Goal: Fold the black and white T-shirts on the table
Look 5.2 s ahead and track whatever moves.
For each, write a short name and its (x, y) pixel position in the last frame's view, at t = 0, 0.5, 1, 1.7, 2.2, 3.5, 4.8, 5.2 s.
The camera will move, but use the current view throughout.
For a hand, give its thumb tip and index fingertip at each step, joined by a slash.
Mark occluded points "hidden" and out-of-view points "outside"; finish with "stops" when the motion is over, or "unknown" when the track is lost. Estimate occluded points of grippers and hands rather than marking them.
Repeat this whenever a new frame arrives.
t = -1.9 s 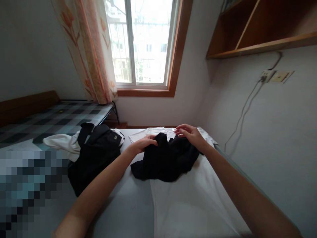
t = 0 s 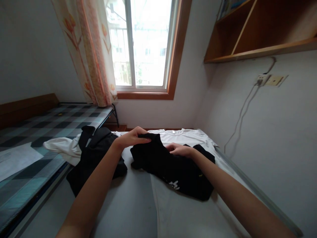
black T-shirt with white Life print: (173, 169) (173, 158) (179, 165) (193, 159) (194, 161) (207, 194) (203, 194) (203, 197)
left hand: (151, 142)/(151, 144) (151, 128)/(149, 130) (151, 157)/(151, 152) (160, 154)/(161, 153) (166, 162)/(165, 156) (158, 155)/(158, 150) (148, 153)/(150, 152) (152, 156)/(152, 155)
right hand: (166, 156)/(161, 155) (191, 134)/(190, 133) (203, 146)/(198, 146) (222, 145)/(217, 141) (229, 146)/(229, 148) (220, 154)/(214, 149) (208, 156)/(204, 154) (208, 144)/(206, 144)

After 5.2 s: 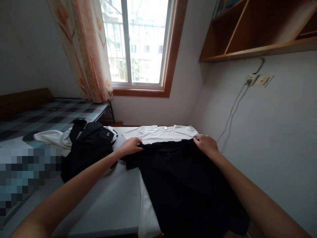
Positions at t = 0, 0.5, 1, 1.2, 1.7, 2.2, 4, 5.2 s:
black T-shirt with white Life print: (186, 185) (184, 185) (184, 186) (183, 187) (185, 181) (185, 182) (190, 178) (177, 179)
left hand: (142, 149)/(142, 148) (154, 151)/(154, 148) (152, 152)/(154, 150) (150, 165)/(152, 165) (141, 153)/(143, 150) (137, 143)/(140, 141) (155, 125)/(157, 123) (162, 144)/(157, 146)
right hand: (195, 138)/(193, 139) (186, 137)/(184, 131) (188, 139)/(184, 137) (185, 142)/(180, 139) (189, 132)/(189, 130) (194, 136)/(196, 137) unknown

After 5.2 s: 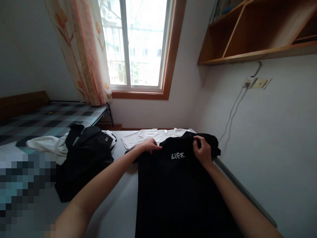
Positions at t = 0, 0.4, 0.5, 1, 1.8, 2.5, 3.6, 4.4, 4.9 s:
black T-shirt with white Life print: (179, 186) (180, 193) (181, 195) (183, 198) (184, 194) (186, 167) (170, 169) (167, 165) (167, 166)
left hand: (162, 149)/(158, 151) (167, 149)/(162, 145) (169, 148)/(164, 144) (171, 155)/(172, 153) (160, 142)/(161, 140) (156, 103)/(158, 99) (153, 129)/(153, 128) (147, 130)/(145, 127) (137, 133)/(136, 129)
right hand: (195, 140)/(194, 137) (193, 149)/(193, 147) (191, 155)/(190, 154) (199, 165)/(197, 156) (210, 149)/(212, 146) (218, 109)/(216, 106) (179, 130)/(180, 129) (179, 129)/(178, 128) (178, 130)/(177, 128)

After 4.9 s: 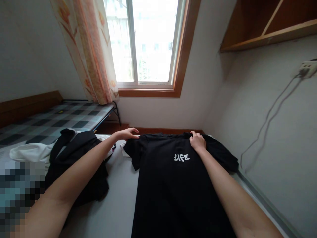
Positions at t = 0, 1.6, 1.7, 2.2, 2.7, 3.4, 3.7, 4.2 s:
black T-shirt with white Life print: (177, 185) (188, 197) (188, 198) (193, 209) (187, 196) (195, 226) outside outside
left hand: (139, 139)/(139, 133) (129, 145)/(127, 136) (126, 151)/(125, 137) (139, 158)/(144, 153) (142, 166)/(146, 155) (134, 183)/(142, 179) (138, 211)/(146, 194) (135, 235)/(147, 227)
right hand: (192, 136)/(191, 132) (226, 149)/(228, 156) (226, 150)/(229, 157) unknown

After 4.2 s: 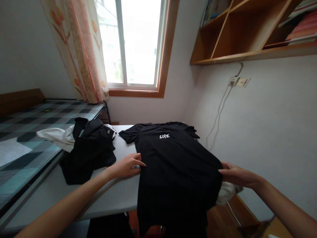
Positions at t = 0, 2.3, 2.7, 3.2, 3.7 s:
black T-shirt with white Life print: (174, 171) (191, 153) stops
left hand: (141, 170)/(147, 166) (138, 199)/(150, 200) (141, 215)/(153, 196) (146, 218)/(138, 219) (128, 152)/(128, 152)
right hand: (217, 172)/(211, 170) (253, 202)/(263, 200) (209, 159)/(208, 161) (182, 146)/(182, 147) (162, 141)/(162, 142)

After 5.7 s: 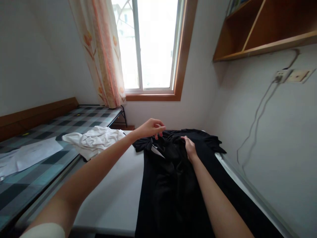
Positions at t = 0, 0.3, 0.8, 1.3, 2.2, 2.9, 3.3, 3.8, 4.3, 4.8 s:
black garment with tags: (171, 175) (171, 180) (171, 175) (161, 167) (161, 171) (155, 166) (154, 170) (153, 172) (155, 158) (178, 169)
left hand: (167, 128)/(165, 131) (170, 150)/(171, 140) (169, 146)/(169, 146) (161, 141)/(169, 130) (161, 150)/(165, 144) (141, 122)/(140, 124) (144, 124)/(143, 125) (149, 126)/(148, 126) (148, 125)/(149, 122) (158, 150)/(161, 142)
right hand: (183, 138)/(179, 137) (175, 146)/(172, 143) (185, 140)/(185, 137) (175, 139)/(173, 133) (172, 140)/(167, 137) (161, 150)/(167, 154) (147, 160)/(156, 163) (149, 155)/(154, 158) (175, 136)/(173, 137) (207, 153)/(201, 151)

